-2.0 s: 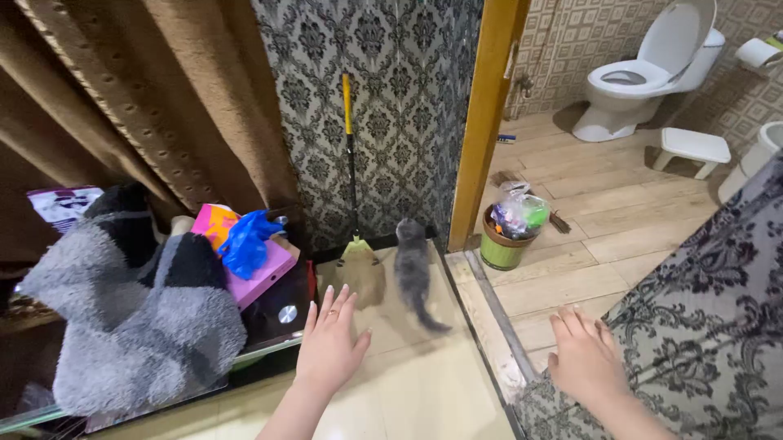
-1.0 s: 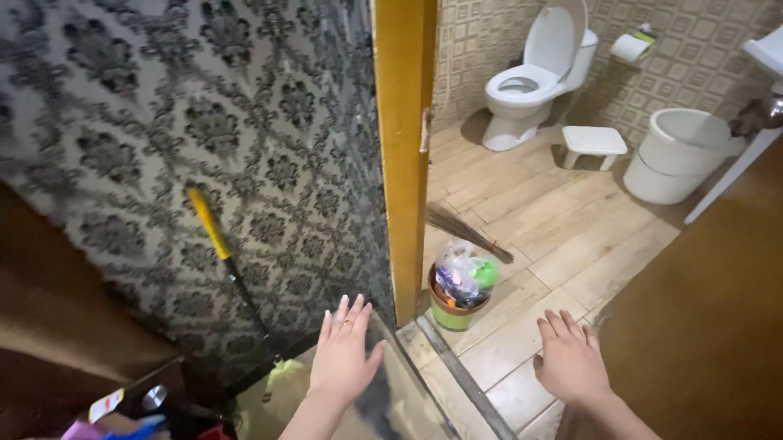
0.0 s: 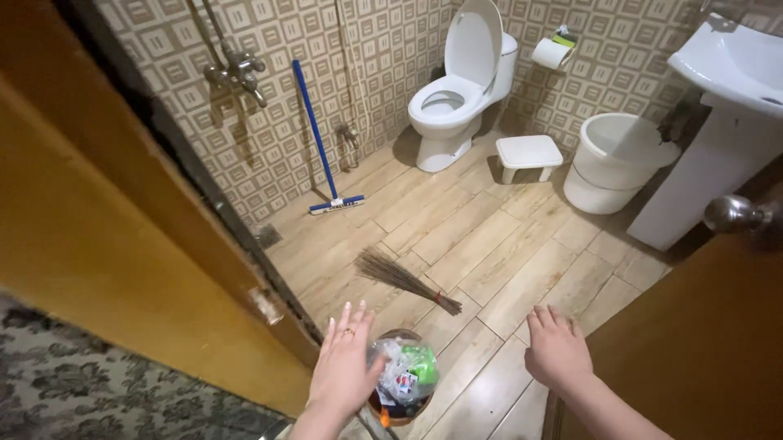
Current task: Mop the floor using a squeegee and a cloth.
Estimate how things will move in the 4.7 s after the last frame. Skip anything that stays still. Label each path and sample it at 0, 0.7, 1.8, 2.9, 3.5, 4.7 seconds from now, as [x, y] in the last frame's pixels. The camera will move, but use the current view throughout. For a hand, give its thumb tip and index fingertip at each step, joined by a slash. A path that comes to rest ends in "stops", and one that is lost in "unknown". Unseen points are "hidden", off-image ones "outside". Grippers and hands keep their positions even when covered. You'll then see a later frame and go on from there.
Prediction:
left hand: [383, 357]/[369, 310] [382, 236]/[367, 207] [392, 123]/[372, 110] [330, 87]/[313, 74] [300, 90]/[280, 86] [285, 98]/[265, 97]
right hand: [537, 350]/[533, 315] [530, 233]/[527, 206] [485, 104]/[477, 88] [391, 58]/[385, 51] [345, 64]/[334, 58] [309, 107]/[305, 110]

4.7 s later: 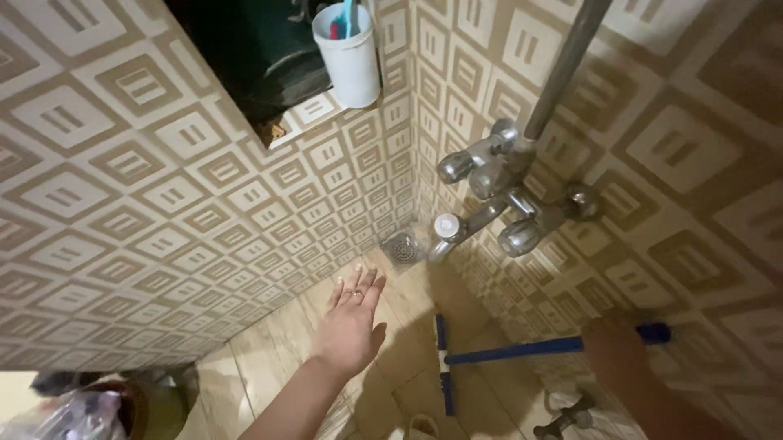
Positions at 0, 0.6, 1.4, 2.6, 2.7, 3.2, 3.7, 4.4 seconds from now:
blue floor squeegee: [529, 350] [490, 358] [304, 411] outside outside outside outside outside
left hand: [381, 327]/[378, 277] [329, 363]/[316, 314] outside outside outside outside outside outside
right hand: [564, 354]/[558, 340] [525, 342]/[526, 337] [274, 424]/[276, 415] outside outside outside outside outside

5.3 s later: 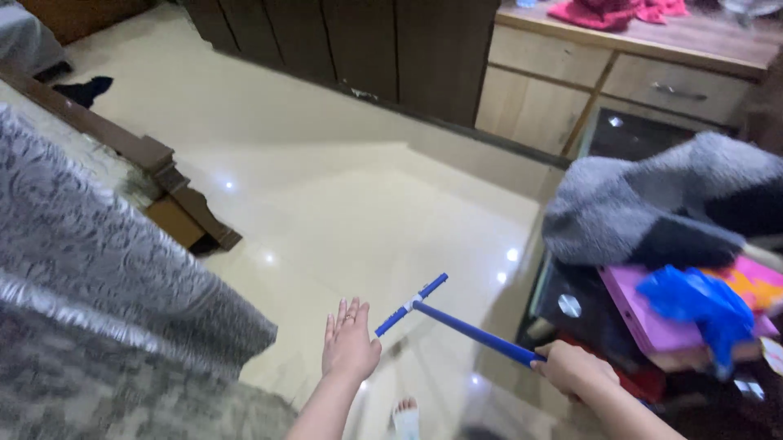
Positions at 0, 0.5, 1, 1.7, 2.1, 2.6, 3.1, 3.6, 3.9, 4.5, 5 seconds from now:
blue floor squeegee: [487, 340] [439, 241] [415, 183] [383, 133] [343, 109] [314, 94] [295, 69] [286, 68] [309, 108] [328, 150] [306, 127]
left hand: [373, 342]/[363, 303] [348, 246]/[336, 219] [335, 198]/[320, 178] [314, 155]/[295, 143] [273, 132]/[256, 122] [246, 111]/[230, 105] [241, 79]/[225, 75] [241, 76]/[223, 73] [274, 127]/[257, 122] [305, 178]/[291, 172] [283, 153]/[267, 148]
right hand: [531, 366]/[534, 354] [476, 257]/[480, 254] [448, 188]/[450, 194] [410, 132]/[416, 141] [367, 106]/[375, 114] [338, 91]/[345, 99] [317, 66]/[324, 69] [308, 62]/[314, 67] [329, 107]/[334, 112] [348, 152]/[349, 155] [325, 128]/[328, 130]

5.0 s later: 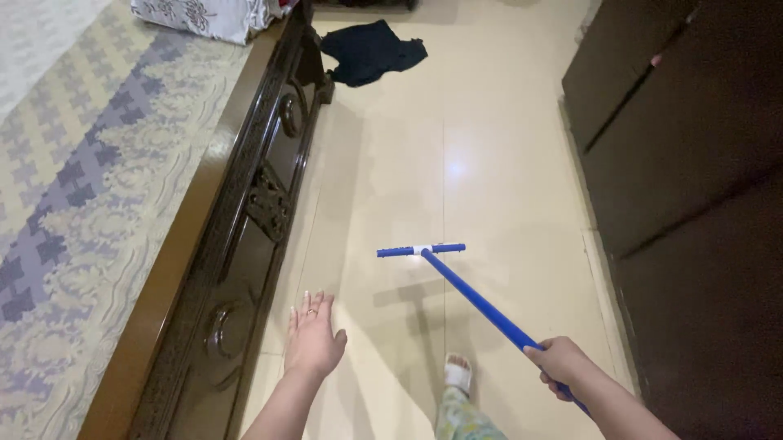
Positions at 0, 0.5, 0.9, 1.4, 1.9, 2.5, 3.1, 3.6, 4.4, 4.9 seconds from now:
blue floor squeegee: [485, 308] [486, 231] [464, 193] [437, 139] [428, 92] [431, 42] [418, 10] outside outside outside
left hand: [341, 333]/[327, 294] [372, 259]/[357, 230] [358, 208]/[343, 184] [335, 143]/[325, 122] [340, 99]/[329, 82] [361, 54]/[347, 39] [353, 15]/[342, 3] outside outside outside
right hand: [526, 350]/[531, 358] [526, 256]/[530, 265] [500, 211]/[504, 219] [467, 157]/[471, 165] [457, 104]/[463, 114] [459, 48]/[463, 59] [443, 15]/[447, 24] outside outside outside

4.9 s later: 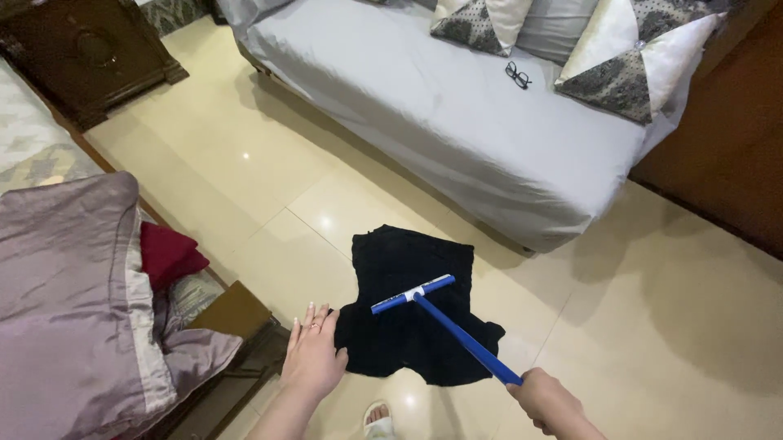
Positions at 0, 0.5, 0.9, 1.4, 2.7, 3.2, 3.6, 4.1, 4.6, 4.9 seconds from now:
blue floor squeegee: [469, 341] [468, 308] [487, 296] [487, 310] [480, 305] [486, 310] [489, 311] [481, 313] stops
black cloth: [414, 308] [414, 308] [414, 308] [414, 308] [414, 308] [415, 313] [414, 309] [423, 300] [420, 292] [418, 288]
left hand: [341, 351]/[333, 309] [348, 324]/[336, 286] [387, 329]/[370, 297] [410, 339]/[390, 310] [370, 315]/[352, 305] [353, 330]/[327, 342] [341, 337]/[322, 357] [411, 291]/[415, 290] [369, 281]/[361, 274] [371, 275]/[346, 271]
right hand: [509, 385]/[523, 397] [509, 337]/[525, 348] [528, 313]/[539, 315] [511, 326]/[506, 306] [451, 310]/[442, 299] [457, 314]/[446, 302] stops

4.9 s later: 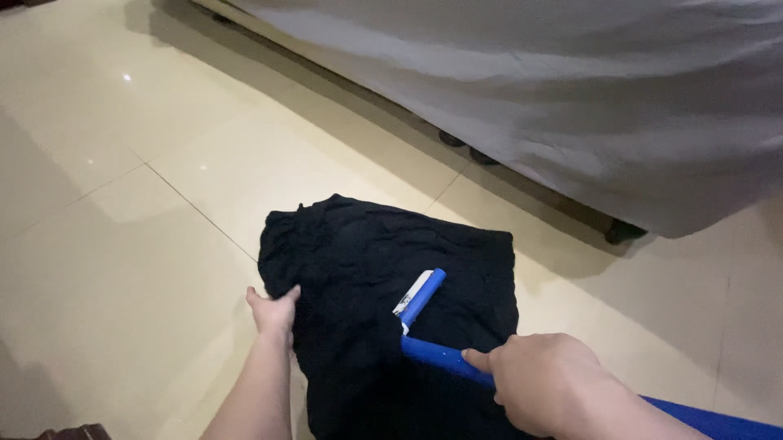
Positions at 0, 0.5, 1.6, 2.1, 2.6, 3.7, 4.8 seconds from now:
blue floor squeegee: [569, 391] [557, 384] [543, 230] [434, 168] [373, 161] [431, 168] [413, 167]
black cloth: [398, 318] [405, 343] [448, 391] [448, 391] [417, 324] [425, 352] [428, 372]
left hand: [297, 290]/[245, 283] [292, 271]/[297, 268] [499, 310]/[514, 213] [458, 203]/[416, 175] [403, 182]/[367, 144] [450, 185]/[420, 143] [435, 193]/[394, 145]
right hand: [514, 405]/[468, 362] [506, 389]/[459, 348] [434, 282]/[410, 239] [405, 333]/[385, 311] [469, 259]/[453, 244] [368, 245]/[360, 248] [527, 392]/[506, 389]

